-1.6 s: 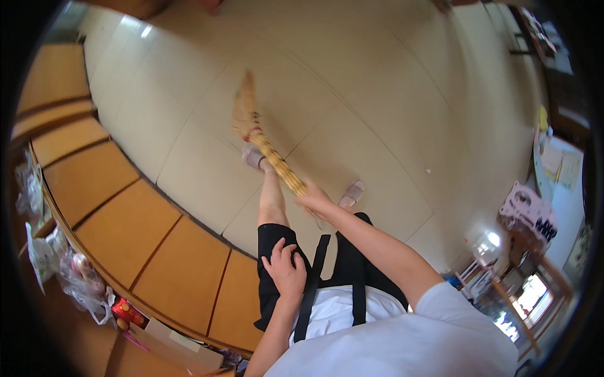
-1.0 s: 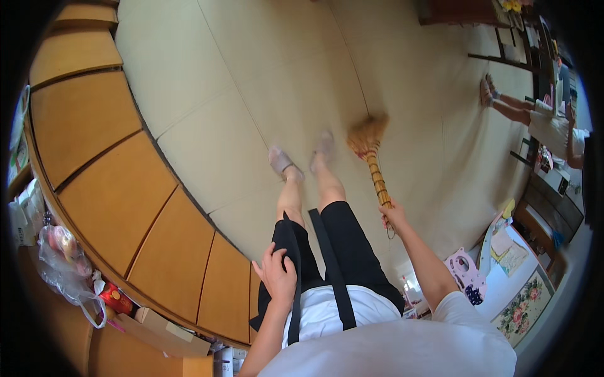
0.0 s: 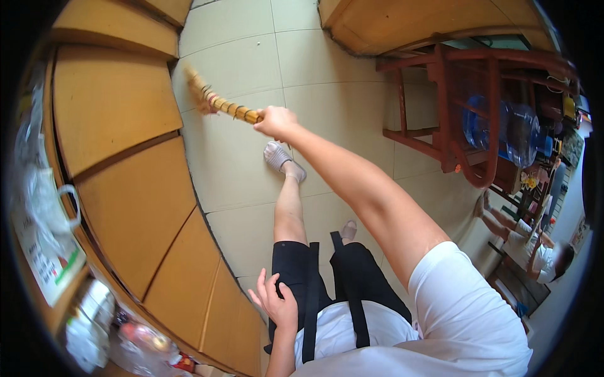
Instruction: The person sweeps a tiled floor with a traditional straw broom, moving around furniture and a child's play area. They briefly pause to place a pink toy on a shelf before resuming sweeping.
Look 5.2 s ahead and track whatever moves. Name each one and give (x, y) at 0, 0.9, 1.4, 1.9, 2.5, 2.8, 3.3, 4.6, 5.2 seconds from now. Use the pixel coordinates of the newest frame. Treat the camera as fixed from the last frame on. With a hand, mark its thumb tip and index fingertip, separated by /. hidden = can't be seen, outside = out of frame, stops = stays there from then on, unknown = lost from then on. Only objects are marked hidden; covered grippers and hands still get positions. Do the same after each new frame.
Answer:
straw broom: (217, 103) (239, 11) (363, 184) (384, 169) (412, 256) (437, 194) (445, 241) (434, 274) (458, 253)
left hand: (283, 285)/(279, 277) (225, 246)/(225, 236) (250, 249)/(252, 238) (302, 284)/(306, 277) (360, 283)/(365, 276) (396, 257)/(399, 252) (453, 227)/(454, 223) (462, 280)/(461, 278) (482, 260)/(481, 260)
right hand: (261, 125)/(262, 119) (250, 35)/(253, 40) (354, 242)/(362, 232) (375, 219)/(376, 209) (388, 282)/(387, 278) (413, 226)/(414, 220) (432, 257)/(427, 255) (416, 294)/(414, 291) (450, 274)/(446, 273)

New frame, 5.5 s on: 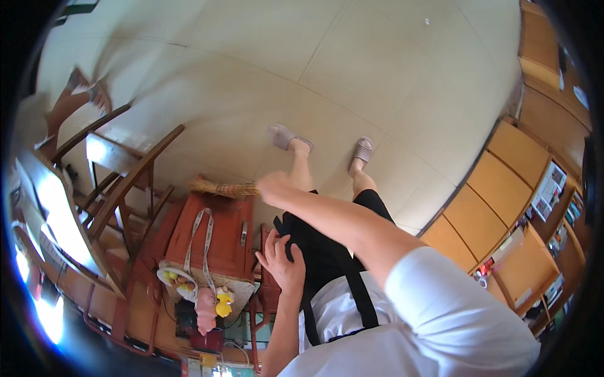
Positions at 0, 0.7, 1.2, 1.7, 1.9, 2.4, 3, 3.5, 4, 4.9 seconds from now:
straw broom: (229, 189) (378, 51) (409, 90) (393, 197) (413, 117) (424, 47) (440, 17) (471, 131) (460, 26) (457, 9)
left hand: (294, 247)/(289, 239) (314, 226)/(311, 217) (374, 179)/(373, 168) (383, 134)/(384, 126) (364, 97)/(364, 89) (368, 64)/(367, 58) (367, 40)/(366, 35) (458, 63)/(454, 58) (486, 75)/(480, 69) (481, 36)/(476, 32)
right hand: (269, 191)/(269, 190) (402, 118)/(402, 108) (423, 159)/(425, 152) (383, 178)/(383, 183) (388, 97)/(389, 101) (405, 70)/(404, 75) (431, 28)/(426, 32) (459, 126)/(457, 130) (456, 39)/(450, 43) (455, 27)/(453, 26)

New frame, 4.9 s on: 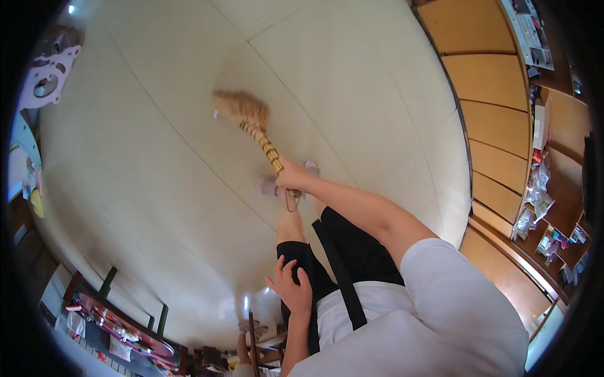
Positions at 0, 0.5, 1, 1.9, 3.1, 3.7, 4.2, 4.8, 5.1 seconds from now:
straw broom: (257, 134) (357, 36) (226, 61) (193, 31) outside outside hidden hidden hidden
left hand: (301, 271)/(297, 264) (292, 231)/(285, 223) (314, 142)/(306, 138) (221, 24)/(218, 24) outside unknown
right hand: (284, 179)/(282, 157) (363, 75)/(364, 68) (249, 100)/(253, 84) (212, 54)/(216, 47) outside outside unknown

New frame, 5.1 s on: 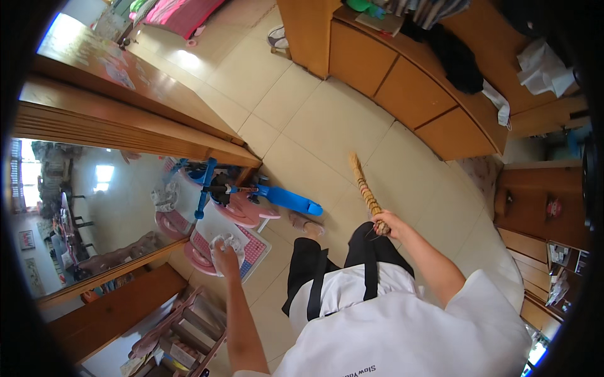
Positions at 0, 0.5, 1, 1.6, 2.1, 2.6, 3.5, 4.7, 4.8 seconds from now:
straw broom: (365, 191) (270, 160) (359, 176) (377, 227) (310, 190) (309, 244) (298, 322) (198, 274) (212, 287)
blue kick scooter: (262, 191) (258, 191) (274, 186) (277, 145) (244, 154) stops
left hand: (229, 245)/(224, 241) (207, 198)/(197, 193) (240, 172)/(236, 175) (236, 151)/(231, 153) (301, 280)/(289, 276) (367, 325)/(358, 326) (391, 337)/(387, 337) (301, 343)/(295, 342) (297, 346)/(291, 345)
right hand: (372, 218)/(376, 215) (274, 182)/(277, 183) (379, 206)/(373, 208) (391, 258)/(390, 259) (345, 201)/(341, 197) (338, 255)/(334, 248) (317, 318)/(319, 313) (216, 282)/(216, 278) (232, 297)/(232, 292)

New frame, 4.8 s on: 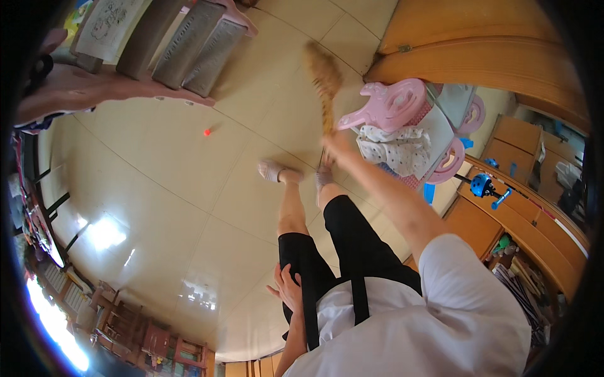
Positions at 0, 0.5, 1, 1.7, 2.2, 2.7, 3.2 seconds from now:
straw broom: (326, 92) (279, 47) (305, 59) outside (279, 66) (241, 105) (280, 143)
left hand: (296, 276)/(288, 267) (298, 250)/(291, 238) (327, 200)/(315, 189) (339, 221)/(328, 211) (348, 227)/(334, 221) (348, 248)/(335, 244) (331, 274)/(322, 272)
right hand: (322, 138)/(324, 132) (298, 98)/(296, 83) (370, 86)/(361, 70) (300, 17)/(300, 13) (341, 88)/(335, 73) (292, 144)/(281, 121) (305, 169)/(307, 164)

